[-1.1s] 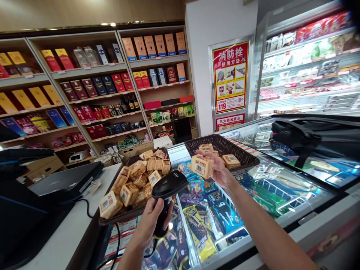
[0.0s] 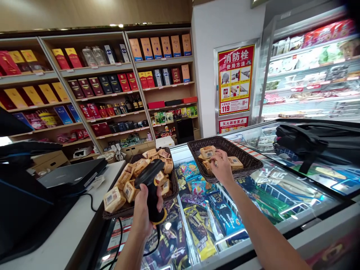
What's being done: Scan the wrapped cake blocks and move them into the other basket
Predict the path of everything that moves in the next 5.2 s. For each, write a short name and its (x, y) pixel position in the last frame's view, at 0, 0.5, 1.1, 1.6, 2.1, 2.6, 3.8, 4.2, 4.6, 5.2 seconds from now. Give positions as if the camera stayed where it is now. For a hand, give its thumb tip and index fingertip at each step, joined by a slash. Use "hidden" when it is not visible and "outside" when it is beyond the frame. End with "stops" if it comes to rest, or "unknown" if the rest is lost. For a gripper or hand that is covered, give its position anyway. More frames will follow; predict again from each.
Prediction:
black handheld barcode scanner: (151, 180) (110, 187) (145, 178) (169, 182) (166, 182) (124, 184) (128, 176) (162, 179) (169, 182) (158, 178)
wrapped cake block: (156, 177) (150, 182) (185, 166) (200, 162) (214, 153) hidden hidden hidden hidden hidden
wrapped cake block: (114, 200) (114, 200) (114, 200) (114, 200) (114, 200) (114, 200) (173, 163) (190, 162) (187, 164) (211, 155)
left hand: (145, 183)/(158, 184) (111, 190)/(123, 192) (144, 181)/(153, 187) (168, 188)/(171, 193) (166, 187)/(170, 191) (128, 188)/(136, 192) (126, 174)/(134, 186) (164, 182)/(166, 189) (170, 188)/(171, 194) (158, 183)/(162, 187)
right hand: (213, 161)/(210, 161) (156, 186)/(160, 178) (193, 172)/(196, 159) (197, 173)/(199, 159) (207, 161)/(213, 150) (189, 177)/(190, 166) (176, 172)/(176, 158) (195, 169)/(196, 157) (193, 172)/(192, 159) (209, 158)/(214, 148)

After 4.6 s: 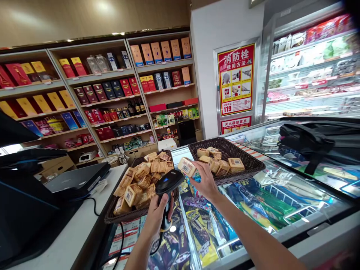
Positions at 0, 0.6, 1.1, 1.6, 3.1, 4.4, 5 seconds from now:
black handheld barcode scanner: (168, 187) (157, 183) (70, 213) (75, 212) (166, 186) (82, 205) (171, 190)
wrapped cake block: (187, 167) (212, 157) hidden hidden hidden hidden hidden
wrapped cake block: hidden hidden hidden (128, 175) (205, 158) hidden hidden
wrapped cake block: hidden hidden hidden hidden (134, 196) (131, 199) (193, 169)
left hand: (169, 192)/(171, 198) (156, 187)/(161, 192) (66, 215)/(90, 209) (69, 217)/(95, 206) (167, 193)/(170, 199) (87, 207)/(101, 205) (170, 198)/(172, 209)
right hand: (193, 175)/(192, 162) (209, 161)/(214, 151) (144, 178)/(146, 170) (131, 177)/(139, 170) (205, 164)/(208, 155) (141, 204)/(134, 187) (196, 178)/(197, 164)

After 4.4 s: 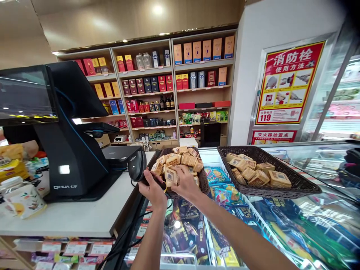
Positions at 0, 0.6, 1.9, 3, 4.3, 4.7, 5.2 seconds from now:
black handheld barcode scanner: (140, 168) (209, 179) (163, 167) (167, 169) (197, 170) (160, 166) (151, 168)
wrapped cake block: (172, 176) (231, 167) (292, 168) (281, 170) stops
wrapped cake block: hidden hidden hidden (207, 162) (259, 156) (258, 164) (258, 164)
left hand: (145, 170)/(151, 173) (211, 185)/(207, 195) (164, 169)/(169, 174) (171, 171)/(176, 178) (197, 174)/(196, 181) (162, 166)/(166, 172) (154, 170)/(161, 177)
right hand: (175, 184)/(171, 168) (231, 176)/(235, 163) (273, 169)/(281, 163) (209, 165)/(213, 155) (260, 163)/(260, 154) (224, 169)/(220, 166) (171, 177)/(172, 167)

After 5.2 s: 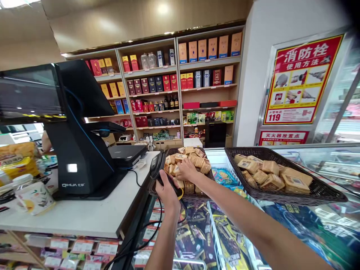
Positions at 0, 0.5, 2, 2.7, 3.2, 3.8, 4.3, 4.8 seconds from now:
black handheld barcode scanner: (159, 168) (183, 167) (209, 177) (167, 164) (168, 166) (211, 179) (219, 182) (215, 179)
wrapped cake block: (176, 170) (224, 166) (258, 161) (270, 180) stops
wrapped cake block: hidden hidden hidden hidden (192, 157) (245, 173) (245, 171) (309, 167)
left hand: (161, 170)/(169, 177) (185, 170)/(190, 175) (209, 182)/(209, 188) (170, 167)/(173, 174) (171, 168)/(175, 175) (211, 183)/(211, 190) (220, 190)/(218, 198) (217, 186)/(216, 189)
right hand: (177, 177)/(178, 167) (220, 172)/(227, 160) (256, 166)/(261, 157) (222, 174)/(215, 169) (191, 163)/(189, 156) (246, 181)/(252, 168) (248, 179)/(254, 166) (301, 171)/(324, 167)

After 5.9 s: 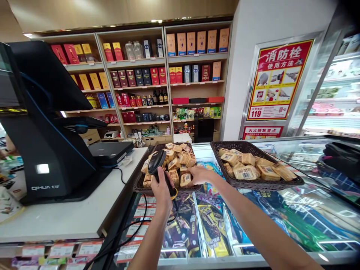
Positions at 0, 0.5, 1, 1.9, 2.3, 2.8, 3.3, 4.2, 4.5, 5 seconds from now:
black handheld barcode scanner: (158, 165) (170, 165) (191, 172) (195, 176) (196, 175) (172, 162) (138, 166) (192, 173) (193, 173) (183, 167)
wrapped cake block: (186, 180) (211, 158) (232, 159) (226, 165) (226, 165) (262, 159) stops
wrapped cake block: hidden hidden hidden hidden hidden hidden (174, 177) (218, 161) (217, 161) (235, 149)
left hand: (160, 167)/(165, 170) (171, 167)/(174, 174) (189, 176)/(193, 179) (193, 181)/(197, 184) (195, 180)/(197, 183) (173, 164)/(176, 168) (140, 167)/(147, 173) (191, 178)/(193, 183) (195, 179)/(194, 185) (184, 171)/(186, 174)
right hand: (188, 188)/(185, 177) (212, 161)/(215, 153) (236, 163)/(230, 153) (233, 171)/(225, 155) (231, 172)/(225, 155) (259, 158)/(262, 155) (173, 179)/(178, 174) (216, 168)/(222, 157) (218, 168)/(222, 156) (232, 152)/(239, 150)

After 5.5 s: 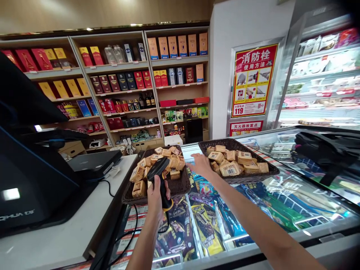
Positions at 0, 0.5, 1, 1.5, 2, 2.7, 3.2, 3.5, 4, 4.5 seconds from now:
black handheld barcode scanner: (159, 173) (160, 173) (171, 175) (172, 176) (180, 178) (176, 176) (168, 173) (151, 174) (155, 174) (164, 173)
wrapped cake block: (179, 164) (177, 162) (209, 163) (210, 166) (207, 167) (212, 165) (240, 144) (223, 145) stops
wrapped cake block: hidden hidden hidden hidden hidden hidden hidden (174, 160) (174, 162) (205, 163)
left hand: (159, 174)/(164, 181) (160, 175)/(166, 183) (170, 177)/(174, 182) (171, 177)/(175, 181) (179, 181)/(182, 187) (176, 180)/(179, 184) (169, 176)/(172, 182) (153, 173)/(157, 181) (156, 174)/(161, 183) (165, 174)/(167, 182)
right hand: (186, 162)/(191, 156) (178, 167)/(183, 157) (208, 170)/(210, 161) (213, 166)/(210, 162) (203, 176)/(212, 162) (205, 170)/(214, 160) (233, 143)/(240, 140) (198, 152)/(200, 149) (174, 169)/(175, 160) (201, 173)/(204, 164)

